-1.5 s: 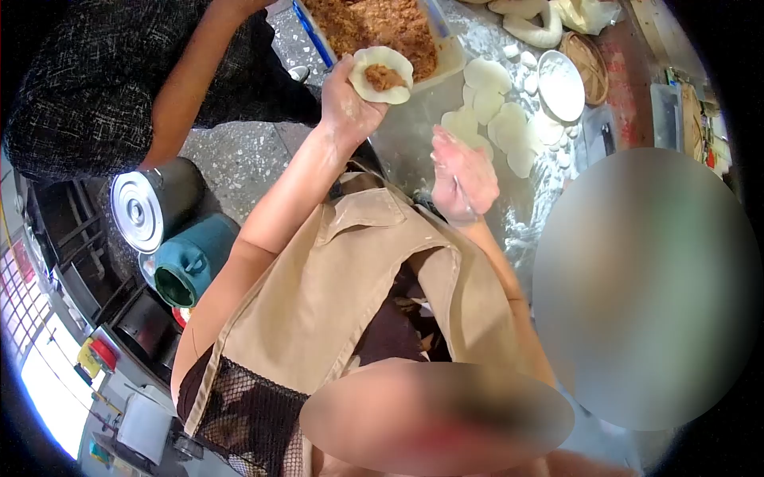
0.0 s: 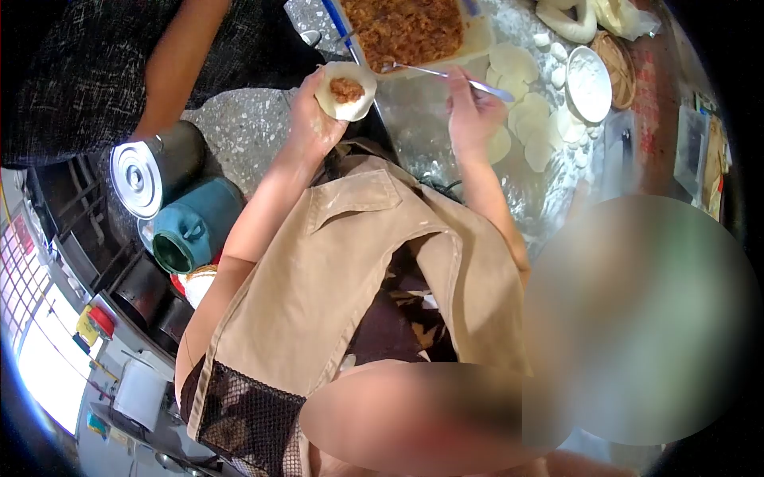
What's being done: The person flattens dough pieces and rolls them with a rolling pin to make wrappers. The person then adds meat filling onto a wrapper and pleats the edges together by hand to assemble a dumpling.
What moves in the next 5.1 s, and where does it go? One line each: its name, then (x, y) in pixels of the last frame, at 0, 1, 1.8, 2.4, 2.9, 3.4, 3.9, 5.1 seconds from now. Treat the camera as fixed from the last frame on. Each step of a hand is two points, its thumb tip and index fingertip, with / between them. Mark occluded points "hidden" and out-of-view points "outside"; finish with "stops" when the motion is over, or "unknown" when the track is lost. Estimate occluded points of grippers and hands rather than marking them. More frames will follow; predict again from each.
round dough wrapper / dumpling: (345, 91) (388, 71) (532, 175) (542, 198) (541, 212) (540, 216) (543, 216) (542, 234)
left hand: (318, 71)/(340, 65) (369, 41)/(392, 37) (551, 171)/(549, 156) (559, 196)/(559, 187) (558, 207)/(552, 197) (558, 215)/(549, 202) (564, 207)/(552, 189) (552, 227)/(550, 219)
right hand: (455, 75)/(449, 73) (456, 62)/(451, 47) (554, 192)/(553, 185) (560, 215)/(567, 208) (560, 231)/(567, 224) (556, 235)/(564, 232) (560, 232)/(567, 227) (549, 253)/(558, 255)

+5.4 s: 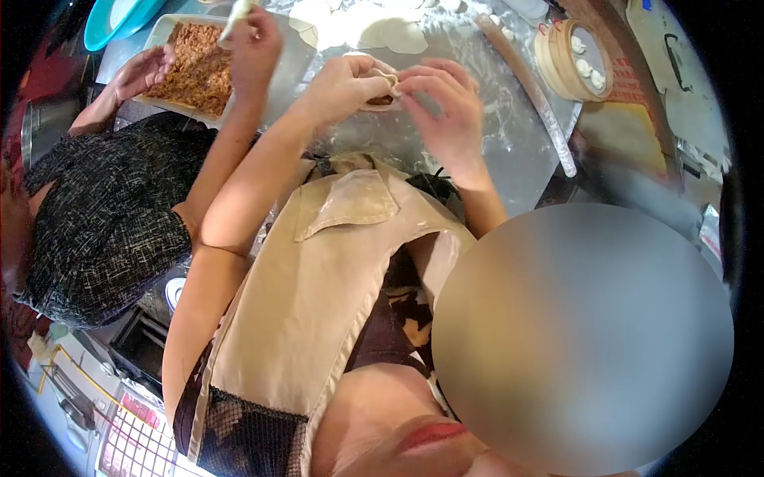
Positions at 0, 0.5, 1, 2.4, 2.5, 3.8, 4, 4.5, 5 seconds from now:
round dough wrapper / dumpling: (382, 89) (374, 87) (373, 92) (383, 84) (384, 87) (365, 93) (367, 90) (366, 93) (372, 91)
left hand: (391, 79)/(396, 74) (372, 78)/(381, 69) (374, 83)/(383, 82) (381, 82)/(388, 83) (379, 83)/(385, 85) (367, 53)/(388, 89) (357, 60)/(390, 78) (367, 63)/(382, 90) (372, 59)/(388, 85)
right hand: (410, 94)/(408, 85) (397, 99)/(403, 87) (390, 100)/(390, 94) (400, 94)/(400, 91) (396, 96)/(396, 94) (383, 100)/(384, 85) (385, 96)/(387, 85) (388, 95)/(387, 85) (394, 93)/(395, 81)

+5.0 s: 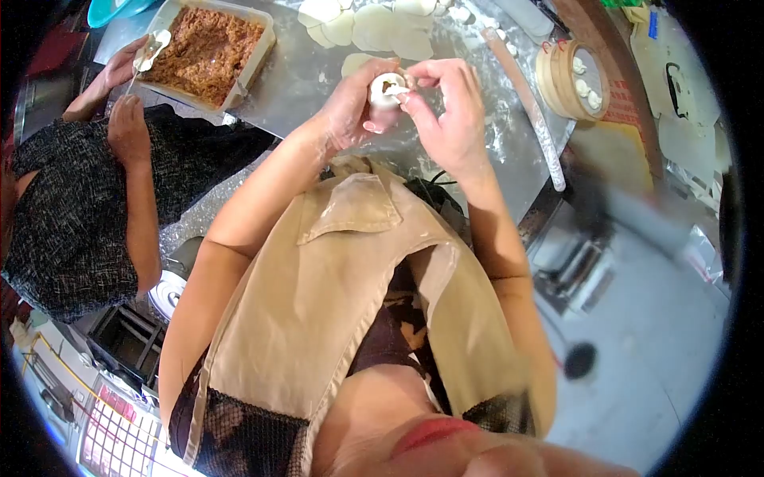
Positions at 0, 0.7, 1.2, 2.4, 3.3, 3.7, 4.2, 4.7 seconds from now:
round dough wrapper / dumpling: (388, 91) (388, 94) (396, 88) (388, 96) (391, 74) (389, 81) (405, 87) (398, 101)
left hand: (390, 60)/(403, 86) (401, 67)/(404, 96) (394, 52)/(410, 77) (407, 68)/(413, 85) (387, 36)/(406, 73) (368, 36)/(413, 61) (403, 47)/(428, 75) (407, 62)/(429, 91)
right hand: (410, 95)/(413, 83) (412, 99)/(409, 86) (421, 95)/(421, 85) (409, 96)/(402, 91) (408, 85)/(412, 81) (405, 92)/(411, 88) (430, 96)/(427, 84) (414, 114)/(416, 102)

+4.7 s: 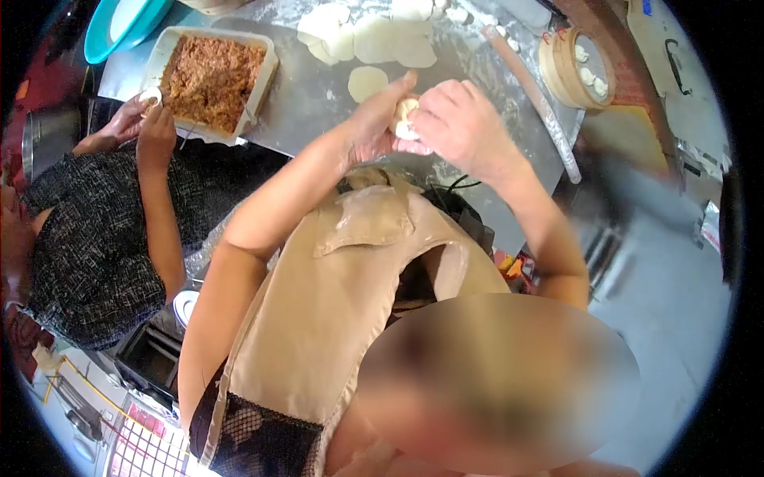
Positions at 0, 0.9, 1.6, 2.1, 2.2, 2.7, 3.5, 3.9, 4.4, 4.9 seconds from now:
round dough wrapper / dumpling: (407, 118) hidden (472, 62) stops
round dough wrapper / dumpling: (368, 83) (368, 83) (320, 140) (184, 188) (181, 194) (206, 186) (214, 164) (217, 117) (234, 101) (230, 111)
metal spoon: (253, 113) (253, 113) (246, 106) (241, 100) (238, 97) (239, 103) (242, 91) (205, 128) (234, 130) (229, 151)
left hand: (411, 76)/(436, 103) (356, 91)/(339, 79) (315, 130)/(308, 112) (183, 188)/(180, 171) (179, 195)/(178, 177) (200, 186)/(204, 170) (204, 164)/(211, 151) (200, 127)/(210, 106) (207, 107)/(225, 81) (201, 115)/(221, 92)
right hand: (424, 131)/(425, 119) (463, 60)/(471, 46) (251, 125)/(239, 121) (253, 100)/(248, 96) (252, 92)/(248, 87) (251, 90)/(252, 95) (274, 62)/(270, 72) (262, 130)/(260, 118) (291, 155)/(277, 144) (303, 154)/(280, 152)

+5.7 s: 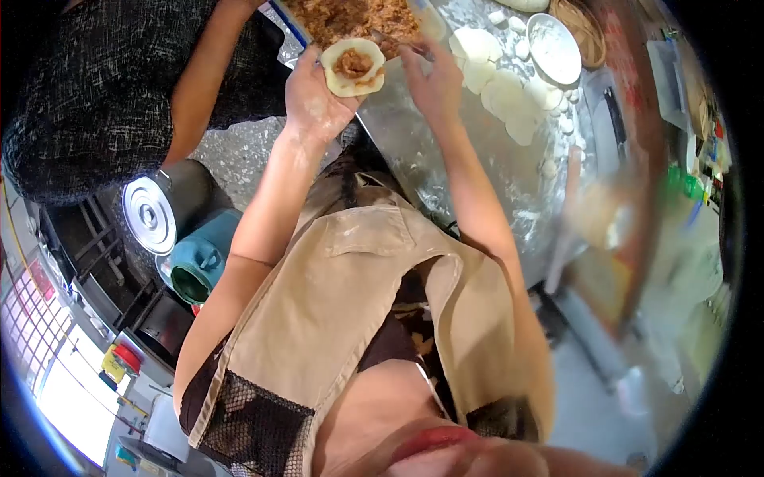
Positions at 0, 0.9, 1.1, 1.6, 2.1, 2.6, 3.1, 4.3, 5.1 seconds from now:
round dough wrapper / dumpling: (353, 67) (483, 141) (494, 156) (459, 106) (340, 114) (377, 92) (430, 118) (489, 170) (500, 179)
metal spoon: (409, 49) (424, 34) stops
left hand: (313, 48)/(353, 38) (463, 98)/(493, 114) (479, 112)/(506, 127) (436, 69)/(473, 78) (325, 77)/(362, 74) (345, 60)/(384, 53) (410, 80)/(452, 80) (507, 162)/(505, 157) (516, 176)/(506, 169)
right hand: (414, 49)/(420, 42) (512, 156)/(511, 146) (519, 179)/(518, 164) (559, 165)/(576, 147) (355, 107)/outside (498, 163)/(562, 145) (582, 287)/(579, 312) (510, 178)/(517, 171) (521, 185)/(528, 185)

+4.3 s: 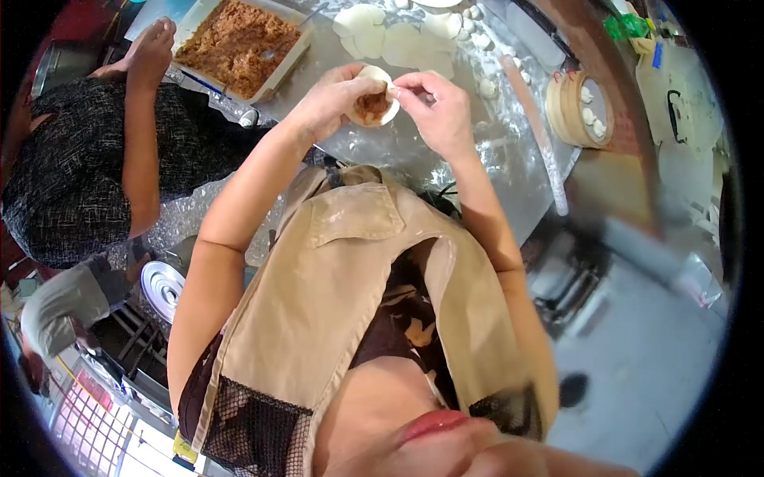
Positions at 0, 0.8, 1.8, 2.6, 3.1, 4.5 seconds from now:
round dough wrapper / dumpling: (374, 99) (388, 101) (402, 89) (408, 85) (410, 92) (418, 88)
left hand: (381, 82)/(388, 82) (401, 89)/(396, 91) (410, 77)/(412, 80) (406, 79)/(416, 67) (410, 84)/(423, 85) (413, 85)/(424, 77)
right hand: (395, 93)/(399, 85) (410, 94)/(416, 89) (426, 99)/(425, 89) (429, 96)/(436, 89) stops

